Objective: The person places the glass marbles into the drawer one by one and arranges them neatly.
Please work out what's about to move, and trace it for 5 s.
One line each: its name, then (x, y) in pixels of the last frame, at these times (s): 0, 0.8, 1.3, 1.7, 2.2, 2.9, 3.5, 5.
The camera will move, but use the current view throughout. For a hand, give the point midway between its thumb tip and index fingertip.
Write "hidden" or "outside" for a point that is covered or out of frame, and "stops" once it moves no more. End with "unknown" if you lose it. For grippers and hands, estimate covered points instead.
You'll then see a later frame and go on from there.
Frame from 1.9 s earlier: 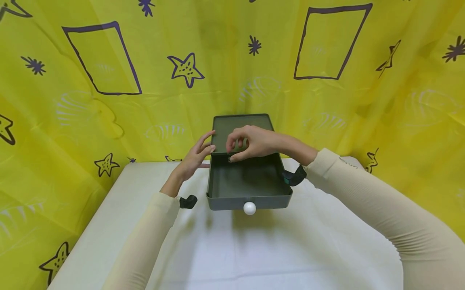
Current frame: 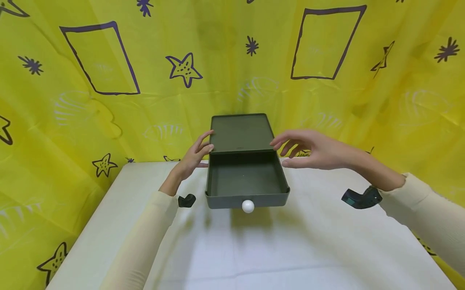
dark green drawer with white knob: (247, 181) (247, 181) (247, 181) (247, 181) (247, 181) (247, 180) (246, 172) (244, 159)
right hand: (282, 157) (303, 186) (285, 207) (271, 219) (257, 220) (254, 215) (250, 202) (245, 169)

